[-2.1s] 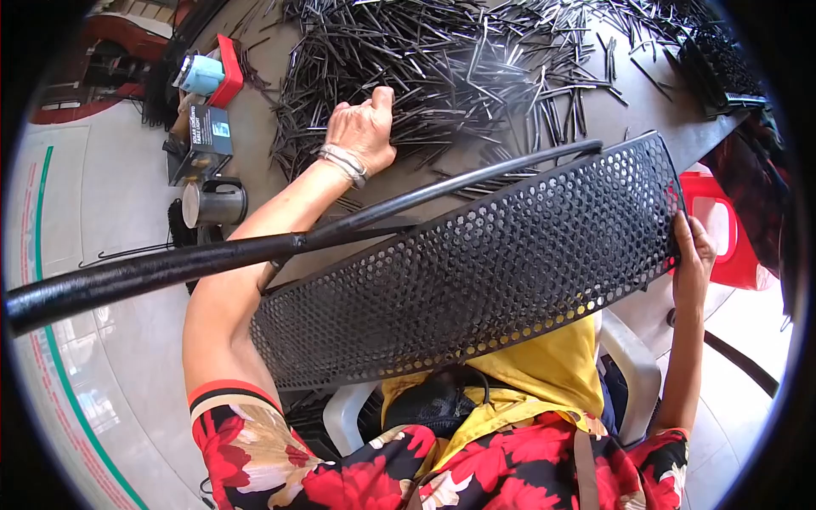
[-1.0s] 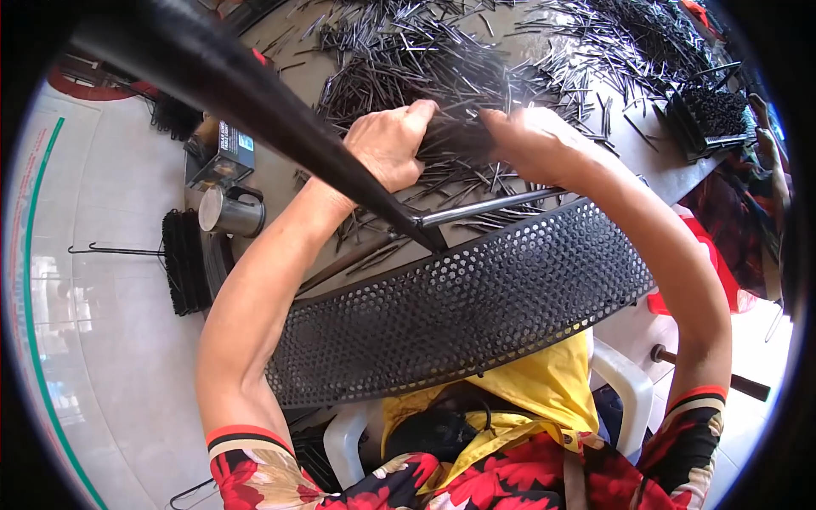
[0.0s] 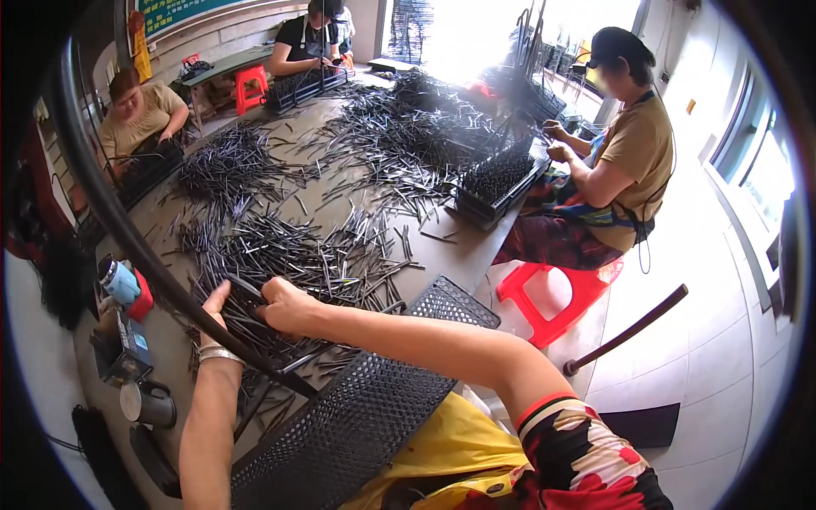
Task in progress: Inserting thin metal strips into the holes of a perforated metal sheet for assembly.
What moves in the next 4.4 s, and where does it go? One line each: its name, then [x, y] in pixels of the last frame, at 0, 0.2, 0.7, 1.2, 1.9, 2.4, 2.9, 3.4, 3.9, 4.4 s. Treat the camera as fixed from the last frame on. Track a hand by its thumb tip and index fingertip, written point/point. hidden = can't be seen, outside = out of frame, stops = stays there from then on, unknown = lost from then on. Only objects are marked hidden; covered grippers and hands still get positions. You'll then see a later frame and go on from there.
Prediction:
black perforated metal rack with hook handle: [363, 411] [363, 411] [363, 411] [363, 411] [363, 411] [353, 430] [351, 426] [339, 414] [335, 408] [350, 373]
bundle of thin dark metal strips: [246, 301] [246, 309] [246, 323] [222, 326] [206, 320] [135, 379] outside outside outside outside
left hand: [225, 280]/[235, 284] [221, 276]/[235, 281] [230, 298]/[231, 299] [195, 302]/[199, 300] [190, 303]/[197, 294] [108, 350]/[114, 352] outside/[175, 501] outside outside outside
right hand: [255, 313]/[269, 318] [262, 318]/[266, 318] [257, 326]/[255, 319] [248, 281]/[262, 286] [222, 308]/[228, 333] [321, 359]/[319, 329] [445, 400]/[450, 398] [426, 373]/[423, 387] [419, 359]/[422, 366] [441, 324]/[442, 330]

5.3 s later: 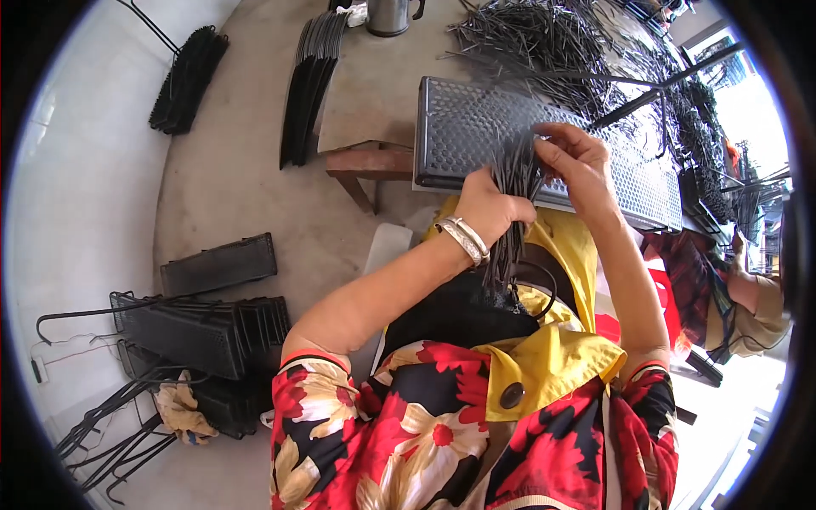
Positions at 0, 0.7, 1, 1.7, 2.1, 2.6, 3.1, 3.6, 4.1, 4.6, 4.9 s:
bundle of thin dark metal strips: [510, 204] [494, 205] stops
left hand: [532, 213]/[529, 192] [518, 204]/[508, 190] [516, 208]/[508, 192] [514, 207]/[506, 191] [515, 205]/[507, 193] [515, 208]/[507, 196] [515, 213]/[505, 190] stops
right hand: [541, 144]/[537, 129] [564, 58]/[559, 58] [490, 49]/[486, 46] [440, 84]/[445, 73] [488, 114]/[486, 110] [525, 44]/[528, 48] [449, 81]/[455, 75] [499, 124]/[496, 125] [504, 123]/[502, 123] [526, 98]/[523, 103] [541, 57]/[537, 62]

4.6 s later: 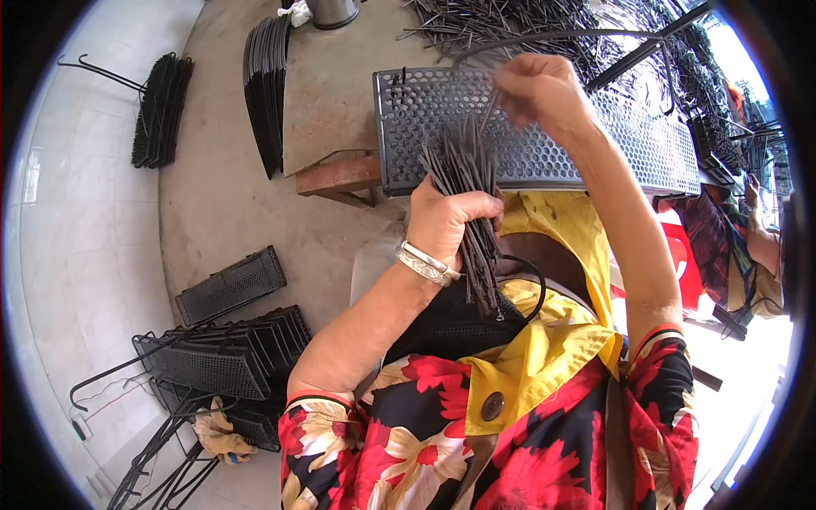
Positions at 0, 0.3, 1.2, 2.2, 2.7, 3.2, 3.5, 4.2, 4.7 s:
right hand: [495, 72]/[494, 78] [504, 19]/[502, 26] [447, 26]/[456, 27] [476, 128]/[472, 123] [516, 55]/[519, 47] [461, 31]/[466, 16] [423, 43]/[422, 26] [457, 76]/[464, 89] [524, 50]/[520, 44]

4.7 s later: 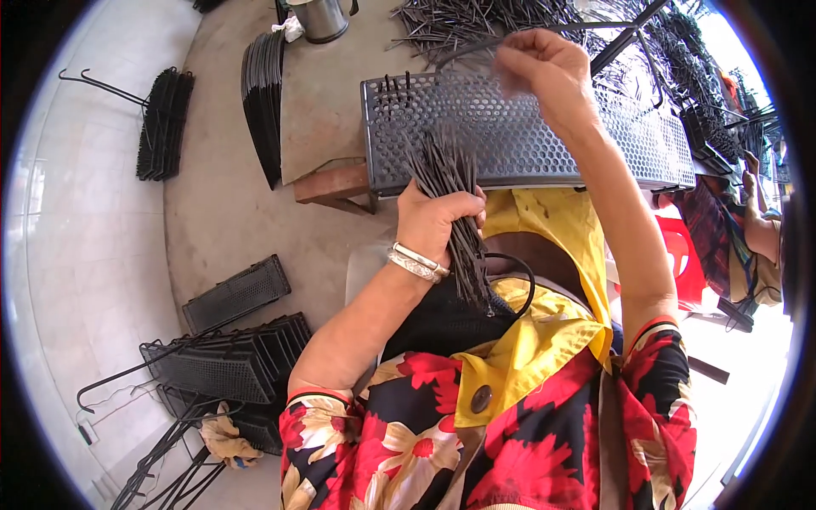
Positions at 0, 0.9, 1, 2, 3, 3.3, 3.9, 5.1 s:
right hand: [502, 52]/[499, 46] [443, 125]/[450, 126] [446, 127]/[451, 127] [480, 110]/[479, 105] [443, 59]/[441, 52] [447, 83]/[445, 75] [502, 72]/[499, 76] [512, 116]/[506, 116]

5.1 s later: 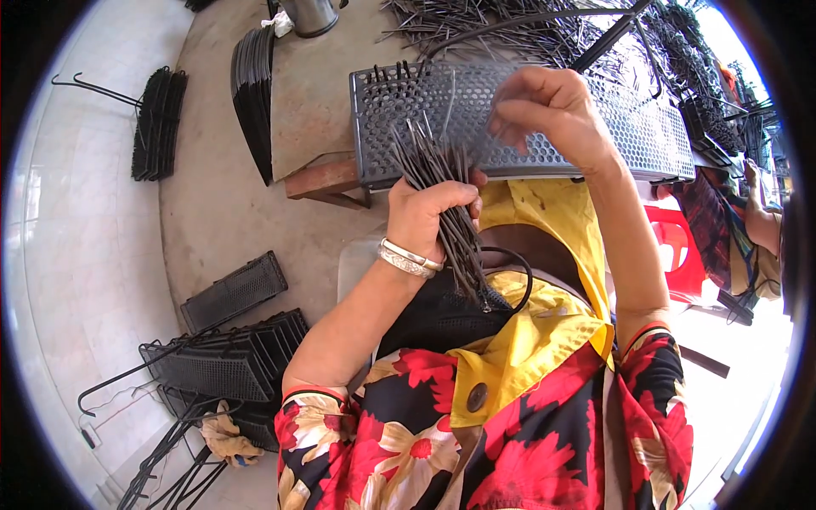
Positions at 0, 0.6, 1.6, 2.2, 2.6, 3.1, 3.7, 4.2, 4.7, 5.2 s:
bundle of thin dark metal strips: [446, 201] [440, 201] [438, 200] [418, 196] [411, 196] [417, 202] [424, 199] [441, 197] [440, 195] [436, 203]
left hand: [471, 193]/[473, 176] [460, 190]/[456, 167] [457, 189]/[452, 166] [439, 173]/[439, 165] [428, 171]/[424, 157] [432, 178]/[432, 167] [447, 184]/[442, 170] [466, 183]/[459, 168] [463, 186]/[456, 170] [459, 191]/[453, 177]
right hand: [504, 106]/[498, 106] [469, 35]/[468, 36] [469, 55]/[471, 41] [450, 48]/[452, 34] [436, 87]/[429, 80] [414, 31]/[410, 21] [362, 66]/[358, 58] [438, 122]/[433, 116] [459, 120]/[456, 121] [471, 40]/[465, 33]

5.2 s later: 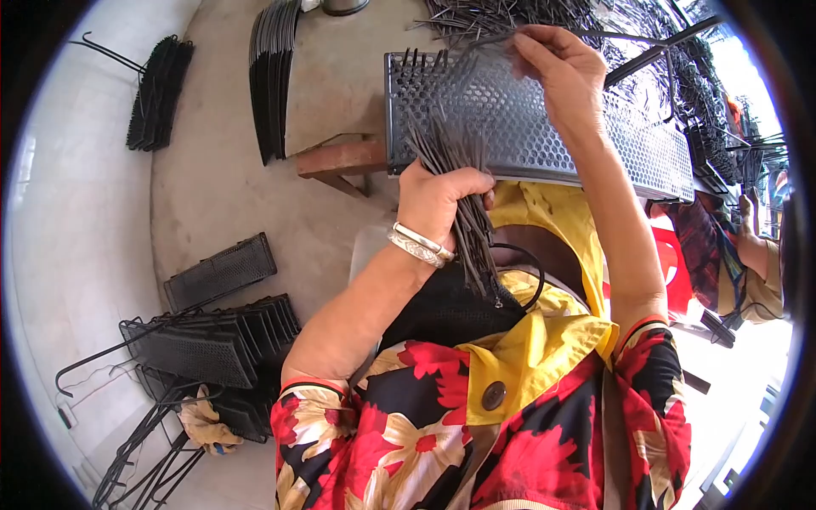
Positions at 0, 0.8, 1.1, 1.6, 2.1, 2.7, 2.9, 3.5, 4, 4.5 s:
right hand: [514, 42]/[509, 35] [413, 65]/[419, 56] [448, 96]/[446, 96] [470, 23]/[477, 24] [422, 56]/[430, 48] [455, 116]/[459, 111] [480, 68]/[479, 71] [477, 22]/[479, 20] [471, 28]/[477, 23] [434, 37]/[438, 31]

